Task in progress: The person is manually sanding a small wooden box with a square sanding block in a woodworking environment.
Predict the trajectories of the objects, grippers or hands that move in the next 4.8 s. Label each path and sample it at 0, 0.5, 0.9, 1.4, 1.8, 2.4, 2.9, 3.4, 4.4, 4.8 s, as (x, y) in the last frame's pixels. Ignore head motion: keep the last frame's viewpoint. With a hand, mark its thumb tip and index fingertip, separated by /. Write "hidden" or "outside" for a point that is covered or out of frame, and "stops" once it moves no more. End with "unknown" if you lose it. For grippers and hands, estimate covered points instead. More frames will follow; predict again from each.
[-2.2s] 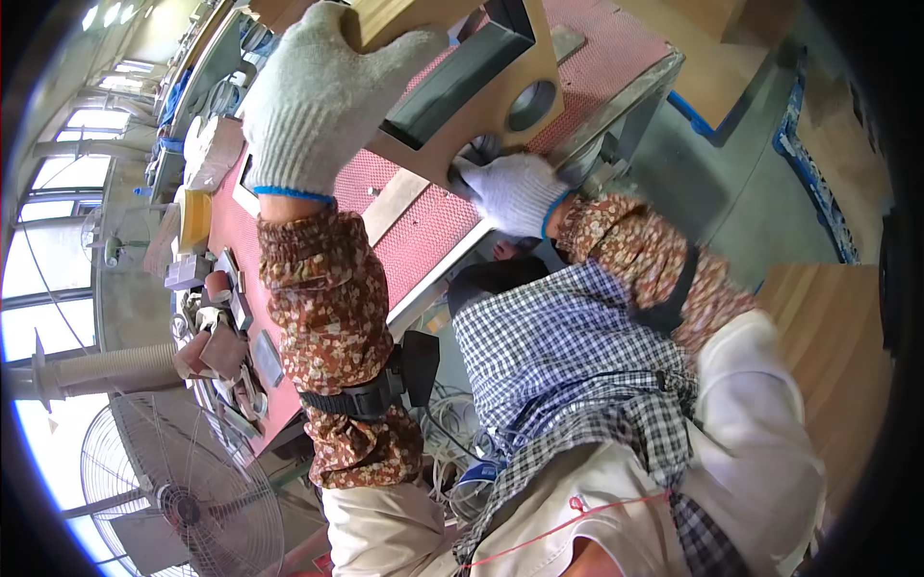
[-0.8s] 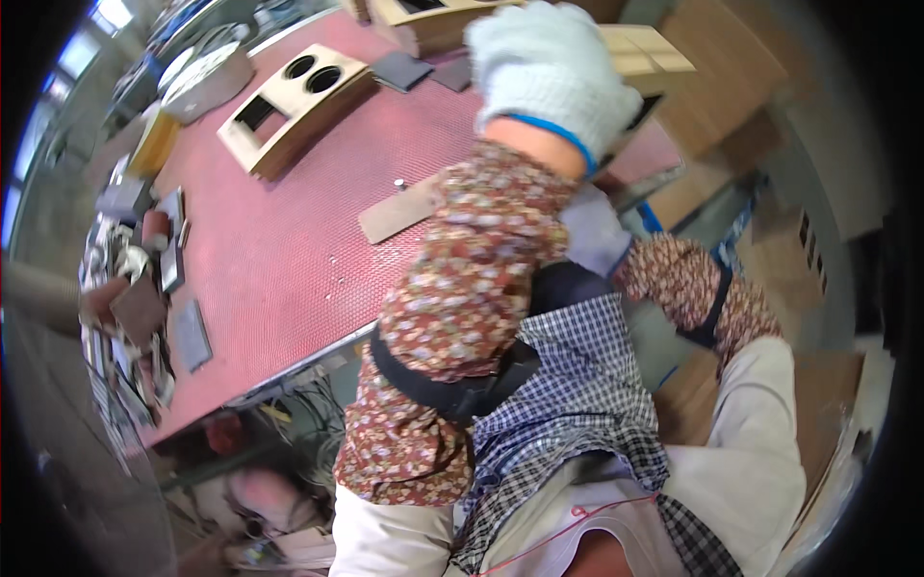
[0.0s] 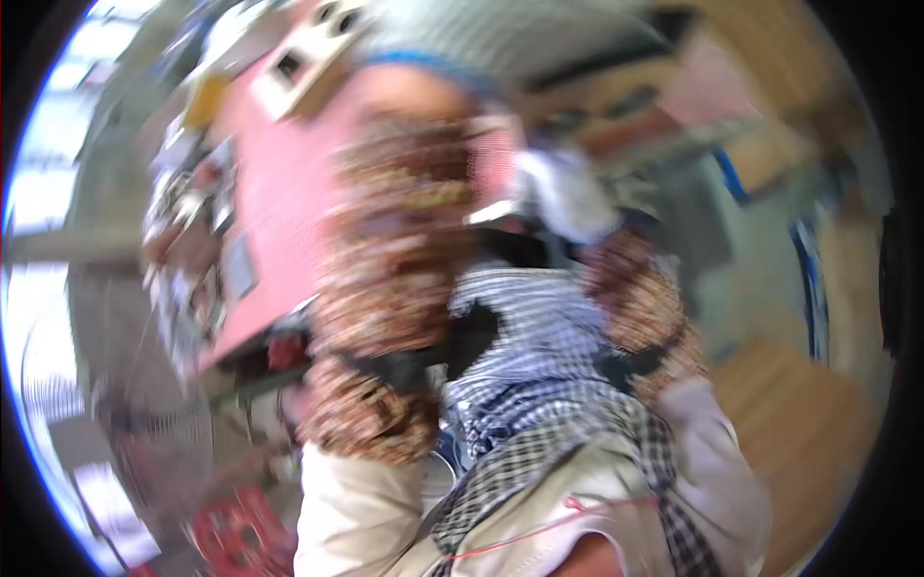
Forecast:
stack of wooden panels with cutouts: (614, 65) hidden hidden hidden (619, 28) (613, 66) (616, 58) (615, 50) stops
dark gray square sanding block: hidden hidden hidden hidden hidden (538, 139) (532, 139) (656, 145) (617, 115) (614, 118)
left hand: (620, 13)/outside outside outside (688, 15)/outside outside (608, 15)/outside (597, 6)/outside (615, 13)/outside (623, 19)/outside (609, 19)/outside
right hand: (513, 171)/(511, 162) (578, 171)/(573, 144) (619, 162)/(618, 121) (582, 165)/(576, 140) (559, 163)/(563, 163) (559, 160)/(544, 133) (535, 154)/(535, 145) (673, 184)/(672, 148) (590, 143)/(580, 123) (623, 134)/(616, 110)

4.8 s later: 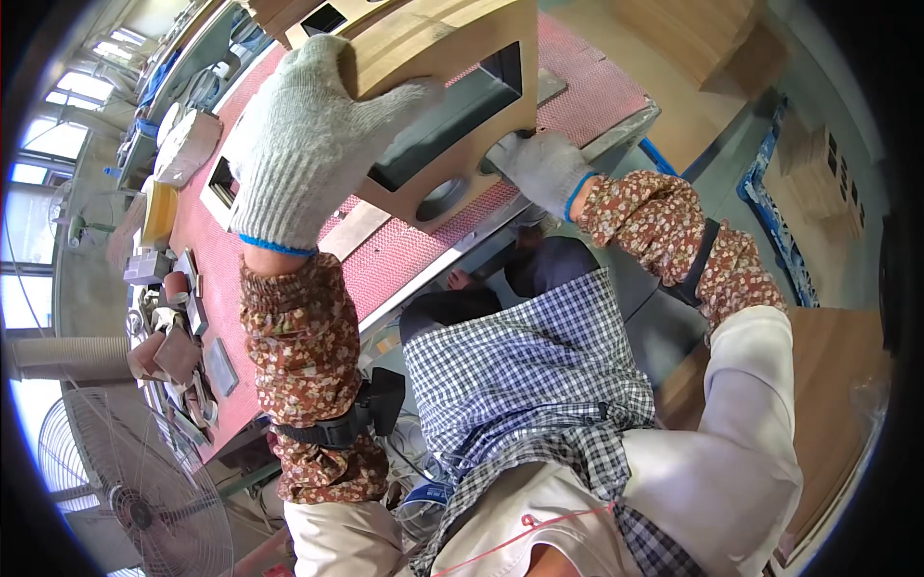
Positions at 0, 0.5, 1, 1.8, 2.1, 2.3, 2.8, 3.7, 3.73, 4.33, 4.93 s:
stack of wooden panels with cutouts: (445, 113) (452, 98) (444, 102) (471, 69) (451, 77) (455, 68) (448, 80) (422, 63) (442, 51) (444, 70) (455, 72)
dark gray square sanding block: (498, 156) hidden hidden (491, 177) (547, 171) (504, 134) (497, 117) (486, 125) (486, 125) (478, 131) (431, 169)
left hand: (420, 91)/(357, 67) (436, 89)/(352, 75) (419, 91)/(345, 72) (464, 77)/(372, 61) (439, 80)/(353, 72) (456, 65)/(361, 61) (464, 71)/(366, 64) (436, 66)/(350, 66) (448, 64)/(360, 62) (459, 79)/(356, 73) (442, 82)/(357, 73)
right hand: (511, 169)/(499, 148) (481, 163)/(475, 157) (478, 161)/(469, 155) (508, 157)/(512, 152) (576, 211)/(554, 168) (556, 173)/(512, 101) (523, 142)/(488, 87) (483, 197)/(469, 182) (489, 178)/(477, 164) (464, 167)/(448, 144) (440, 183)/(428, 149)

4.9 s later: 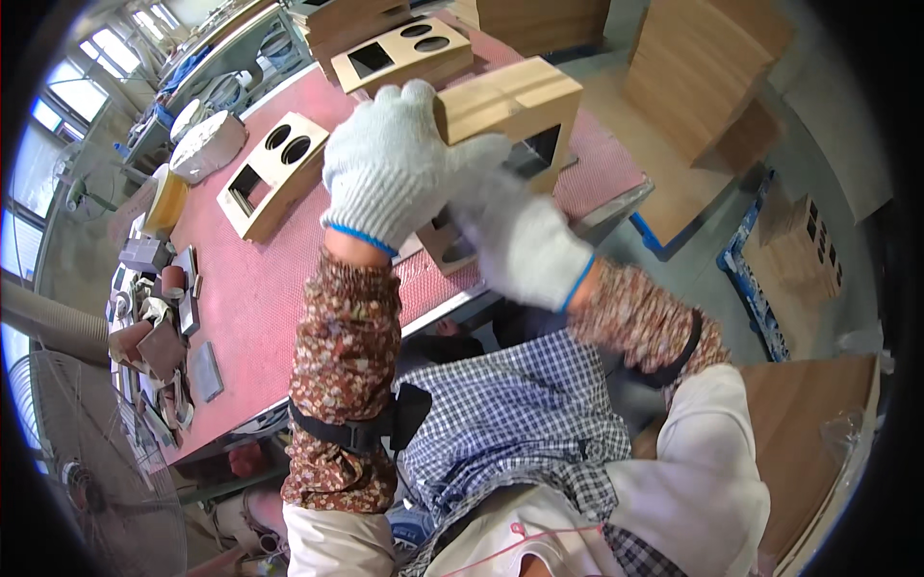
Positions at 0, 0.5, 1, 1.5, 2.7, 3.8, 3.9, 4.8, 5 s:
stack of wooden panels with cutouts: (505, 141) (503, 141) (508, 138) (501, 151) (499, 152) (490, 145) stops
dark gray square sanding block: (465, 219) (498, 188) (474, 217) (449, 245) (451, 230) (496, 171) (446, 238) (484, 191) (493, 180)
left hand: (496, 148)/(422, 122) (500, 149)/(425, 126) (485, 145)/(417, 129) (498, 150)/(422, 126) (479, 137)/(417, 118) (482, 139)/(413, 122) (478, 141)/(411, 124) (484, 138)/(418, 120) (488, 136)/(417, 114)
right hand: (470, 232)/(465, 201) (483, 228)/(474, 204) (492, 226)/(481, 194) (478, 231)/(464, 200) (455, 229)/(454, 201) (497, 206)/(479, 170) (484, 234)/(468, 206) (505, 206)/(482, 181) (481, 223)/(468, 204)

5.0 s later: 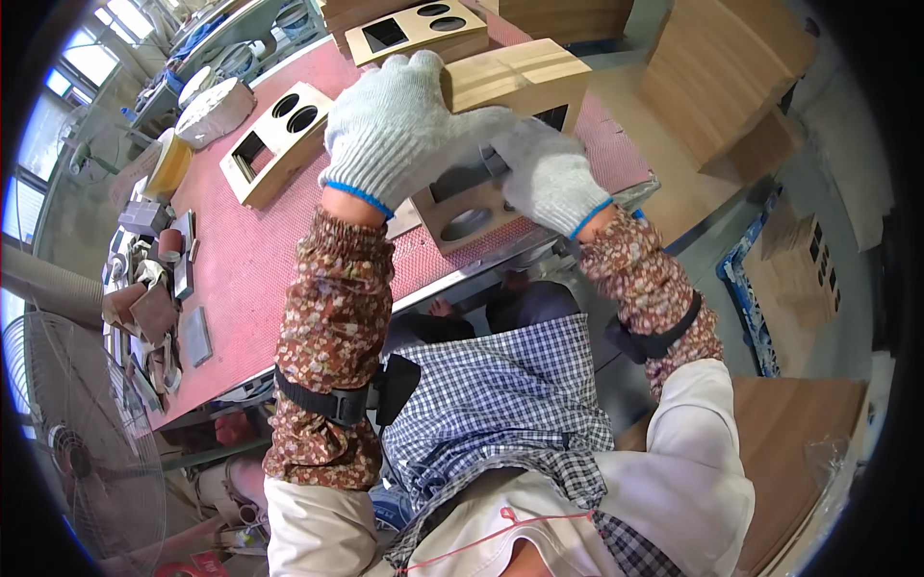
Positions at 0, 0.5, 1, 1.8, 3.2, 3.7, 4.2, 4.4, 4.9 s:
dark gray square sanding block: (495, 159) (500, 159) (490, 159) (465, 173) hidden (445, 193) (447, 197) (447, 208) (444, 195)
right hand: (480, 200)/(468, 181) (494, 183)/(478, 166) (485, 206)/(471, 176) (463, 206)/(472, 169) (486, 193)/(471, 170) (475, 216)/(451, 176) (470, 209)/(450, 167) (487, 213)/(461, 173) (474, 195)/(456, 166)

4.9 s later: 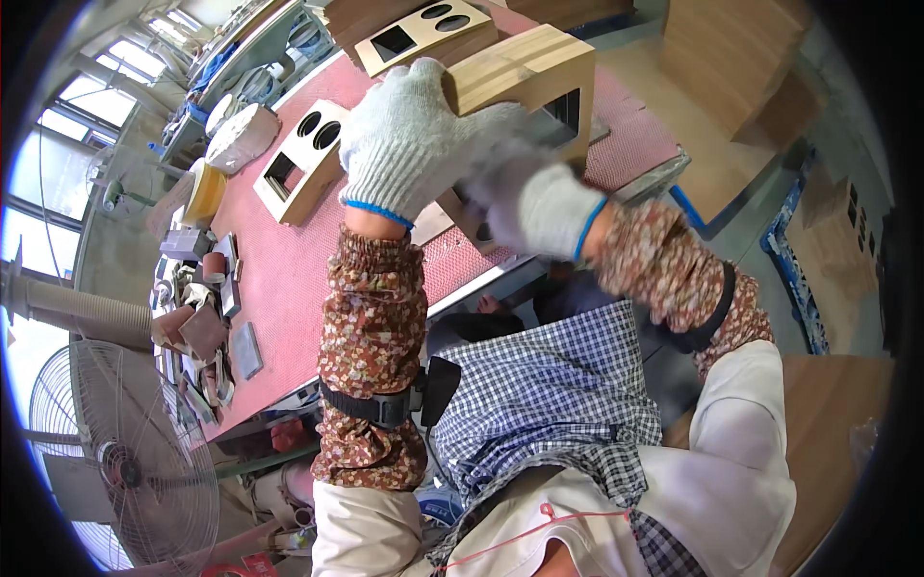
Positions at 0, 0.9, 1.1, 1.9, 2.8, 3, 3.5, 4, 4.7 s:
stack of wooden panels with cutouts: (517, 120) (515, 138) (496, 141) (476, 189) (520, 165) (536, 153) (523, 162) (525, 163) (532, 155)
dark gray square sanding block: (474, 195) (690, 166) (636, 128) (510, 58) hidden hidden (642, 123) (644, 127) (636, 118)
left hand: (516, 118)/(443, 96) (515, 122)/(430, 99) (483, 141)/(406, 118) (444, 259)/(404, 224) (457, 230)/(415, 215) (471, 216)/(425, 201) (453, 231)/(413, 210) (446, 231)/(418, 206) (411, 221)/(374, 191)
right hand: (503, 192)/(482, 164) (684, 198)/(684, 161) (637, 147)/(624, 146) (531, 83)/(528, 64) (607, 128)/(599, 119) (620, 122)/(612, 111) (611, 140)/(603, 120) (614, 137)/(603, 125) (616, 138)/(610, 132)

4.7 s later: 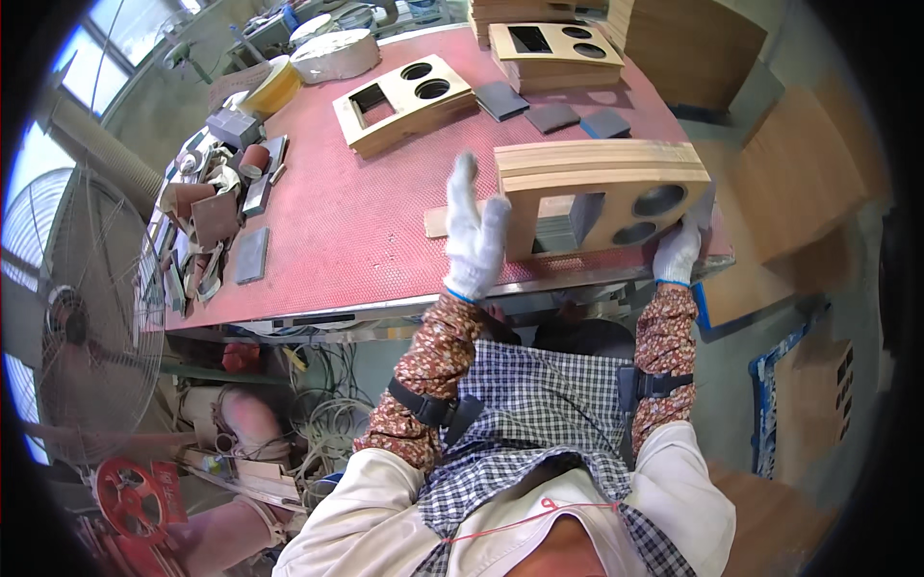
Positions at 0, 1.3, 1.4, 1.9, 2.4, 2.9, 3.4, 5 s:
dark gray square sanding block: (700, 206) (536, 253) (537, 252) (534, 236) (540, 245) (531, 243) (528, 237) (520, 242)
left hand: (502, 201)/(468, 160) (593, 185)/(553, 147) (593, 186)/(554, 146) (595, 189)/(551, 152) (594, 197)/(552, 151) (593, 197)/(551, 147) (591, 194)/(551, 144) (587, 191)/(544, 147)
right hand: (676, 215)/(673, 208) (541, 282)/(545, 233) (536, 282)/(544, 232) (544, 263)/(543, 225) (552, 273)/(552, 233) (537, 267)/(542, 234) (542, 256)/(539, 215) (518, 266)/(526, 220)

